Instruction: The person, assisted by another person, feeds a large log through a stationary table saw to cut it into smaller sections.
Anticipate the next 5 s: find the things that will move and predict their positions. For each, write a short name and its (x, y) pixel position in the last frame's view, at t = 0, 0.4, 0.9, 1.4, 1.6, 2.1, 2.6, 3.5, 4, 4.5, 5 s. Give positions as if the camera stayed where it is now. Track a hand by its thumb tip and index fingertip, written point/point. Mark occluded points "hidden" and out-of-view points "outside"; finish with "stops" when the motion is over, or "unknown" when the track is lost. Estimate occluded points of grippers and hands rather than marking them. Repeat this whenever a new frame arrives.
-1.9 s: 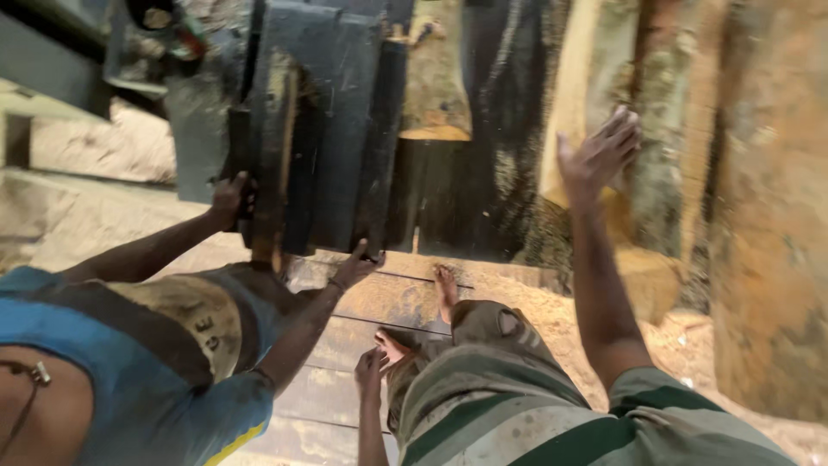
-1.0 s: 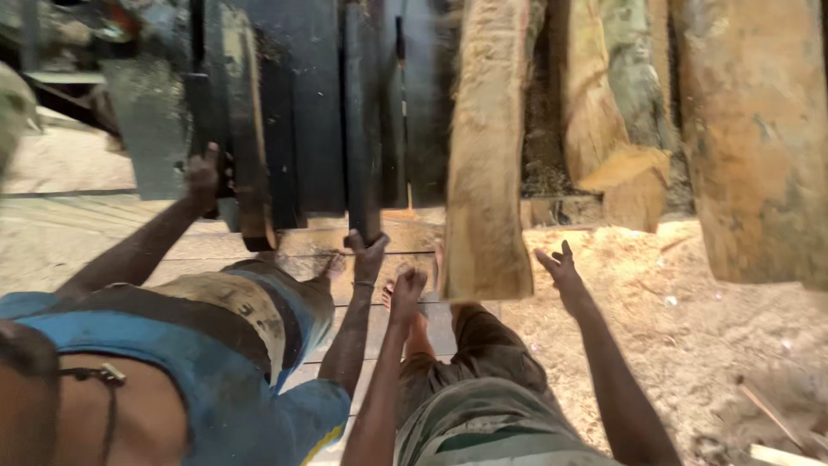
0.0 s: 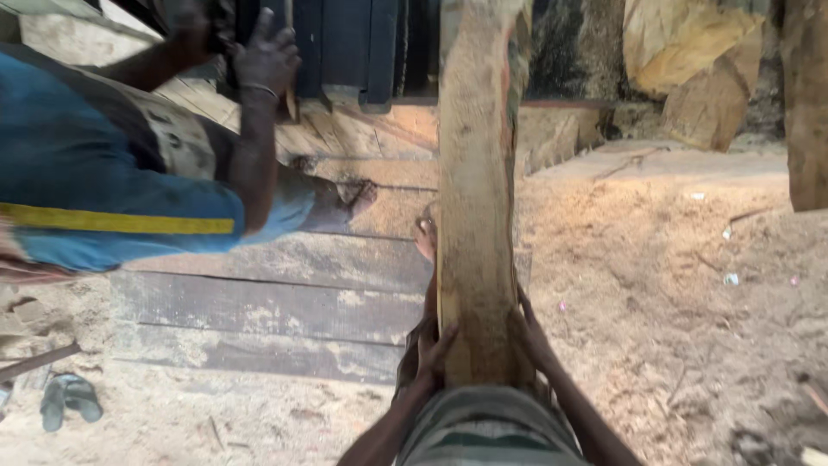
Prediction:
rough-sawn wooden plank: (479, 188) (488, 135) (496, 32) outside outside outside outside outside outside outside outside
left hand: (454, 325)/(449, 314) (463, 264)/(454, 247) (475, 175)/(474, 176) (500, 97)/(473, 90) (502, 66)/(475, 57) outside outside outside outside (444, 74)/(433, 78) (452, 88)/(447, 92)
right hand: (513, 312)/(518, 288) (521, 253)/(526, 235) (534, 163)/(536, 153) (552, 99)/(556, 91) (552, 70)/(558, 60) outside/(552, 11) outside outside outside outside outside

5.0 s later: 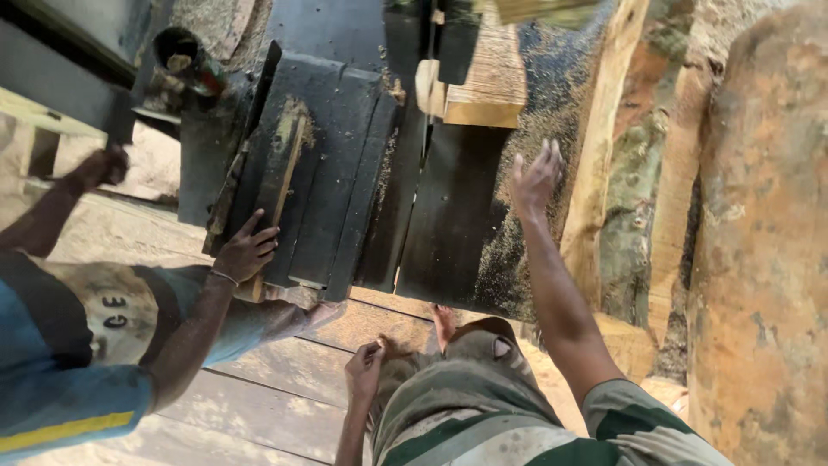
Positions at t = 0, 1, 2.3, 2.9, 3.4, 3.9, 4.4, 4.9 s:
rough-sawn wooden plank: (489, 67) (378, 442) (393, 255) (418, 234) (421, 229) (447, 160) (441, 168) (441, 168)
thick bark-edged slab with knot hole: (627, 168) (627, 168) (627, 168) (627, 168) (627, 168) (627, 168) (627, 168) (663, 227)
left hand: (380, 344)/(377, 339) outside (366, 410)/(361, 368) (388, 325)/(384, 294) (385, 308)/(396, 282) (390, 320)/(399, 295) (357, 451)/(347, 449) (349, 436)/(341, 430)
right hand: (518, 152)/(549, 136) outside (412, 329)/(428, 309) (448, 258)/(453, 242) (465, 275)/(467, 261) (496, 161)/(499, 153) (562, 255)/(612, 241) (634, 342)/(710, 337)

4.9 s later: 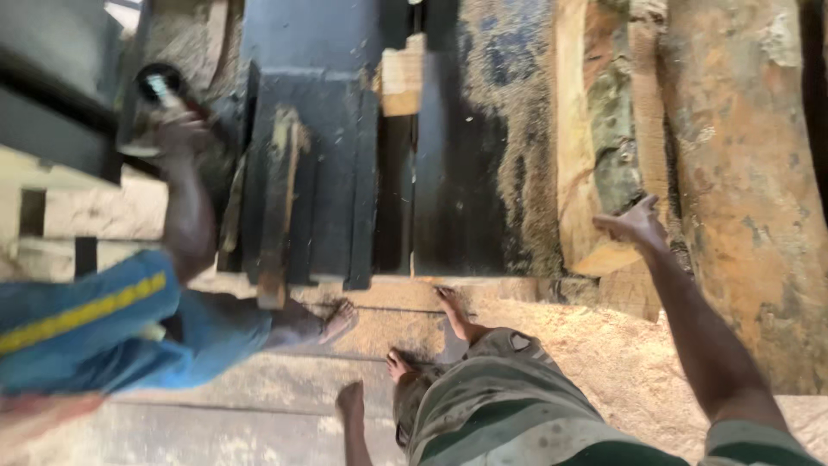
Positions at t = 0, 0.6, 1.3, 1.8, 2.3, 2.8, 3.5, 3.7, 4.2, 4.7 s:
thick bark-edged slab with knot hole: (598, 129) (571, 202) (535, 280) (470, 302) (430, 341) (450, 303) (447, 246) (449, 225) (444, 173) (441, 151)
left hand: (370, 366)/(361, 368) (355, 410)/(349, 402) (455, 417)/(447, 400) outside/(409, 464) outside outside/(390, 465) (403, 387)/(397, 372) (414, 345)/(397, 325) (416, 259)/(397, 242) (413, 196)/(395, 185)
right hand: (596, 214)/(655, 194) (496, 369)/(488, 361) (518, 412)/(534, 401) outside/(490, 444) outside outside/(479, 450) (466, 381)/(488, 356) (472, 342)/(493, 321) (472, 260)/(492, 250) (469, 198)/(489, 191)

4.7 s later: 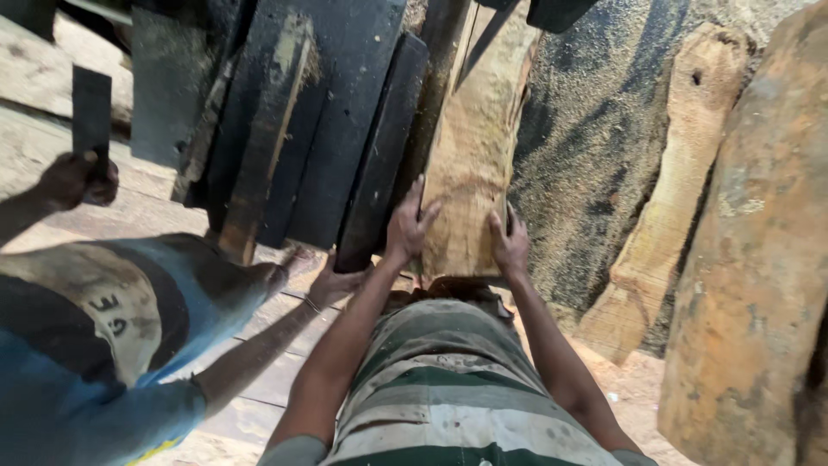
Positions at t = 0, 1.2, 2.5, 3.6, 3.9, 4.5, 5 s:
thick bark-edged slab with knot hole: (476, 136) (487, 97) (508, 9) (467, 318) (375, 424) (340, 380) (409, 301)
left hand: (438, 204)/(419, 175) (442, 208)/(434, 158) (339, 327)/(333, 318) (403, 415)/(402, 397) outside outside (333, 430)/(331, 399)
right hand: (492, 214)/(510, 203) (490, 168)/(518, 143) (458, 243)/(473, 213) (457, 444)/(482, 422) (385, 455)/(401, 423) (358, 413)/(364, 381) (427, 340)/(436, 323)

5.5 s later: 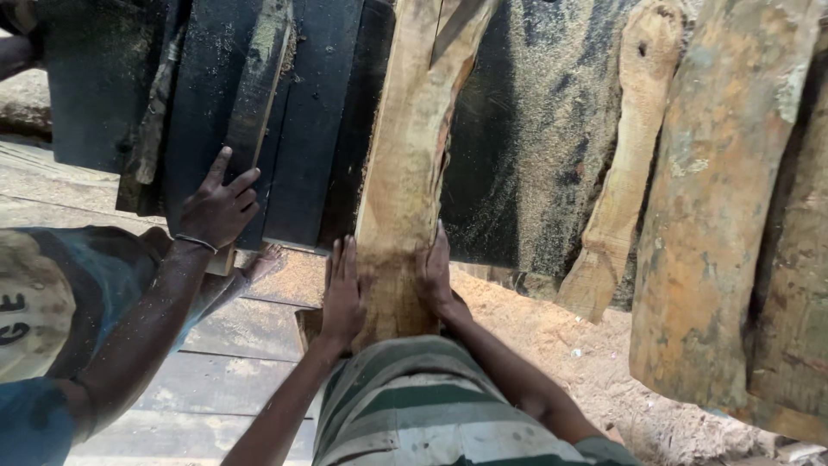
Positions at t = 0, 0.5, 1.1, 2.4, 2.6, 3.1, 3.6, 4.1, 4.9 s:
thick bark-edged slab with knot hole: (409, 162) (415, 124) (410, 132) (457, 11) outside outside (478, 224) (384, 352) (341, 316)
left hand: (372, 271)/(351, 239) (386, 182)/(363, 150) (353, 260)/(349, 218) (349, 241)/(348, 219) (317, 317)/(305, 310) (337, 366)/(329, 353) (389, 367)/(380, 342) outside/(312, 436) outside/(273, 439)
right hand: (419, 243)/(438, 219) (437, 154)/(455, 138) (435, 219)/(453, 200) outside (516, 29)/(544, 23) (513, 100)/(552, 77) (451, 293)/(513, 259) (372, 394)/(394, 366) (312, 391)/(330, 355)

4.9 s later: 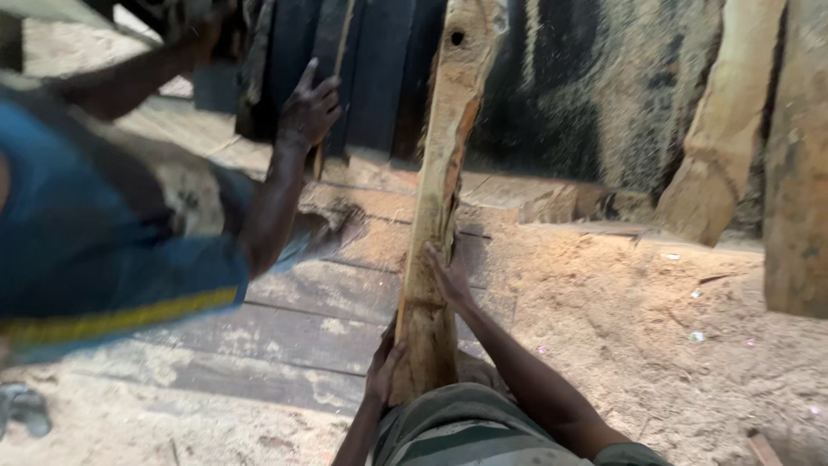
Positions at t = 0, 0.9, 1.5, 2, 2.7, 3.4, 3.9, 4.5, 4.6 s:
thick bark-edged slab with knot hole: (442, 194) (472, 33) outside outside outside outside outside stops
narrow wavy-edged wooden slab: (724, 116) (724, 116) (724, 116) (724, 116) (724, 116) (724, 116) (724, 116) (665, 104) (652, 101)
left hand: (401, 343)/(394, 322) (453, 131)/(441, 107) (463, 20)/(450, 0) (452, 77)/(458, 35) outside (391, 208)/(382, 208) (356, 73)/(356, 72) (486, 231)/(474, 237) (524, 233)/(509, 236)
right hand: (425, 250)/(437, 233) (461, 112)/(486, 110) (458, 16)/(487, 27) (523, 33)/(513, 28) outside outside (653, 158)/(693, 149) (732, 177)/(727, 179) (722, 174)/(712, 171)

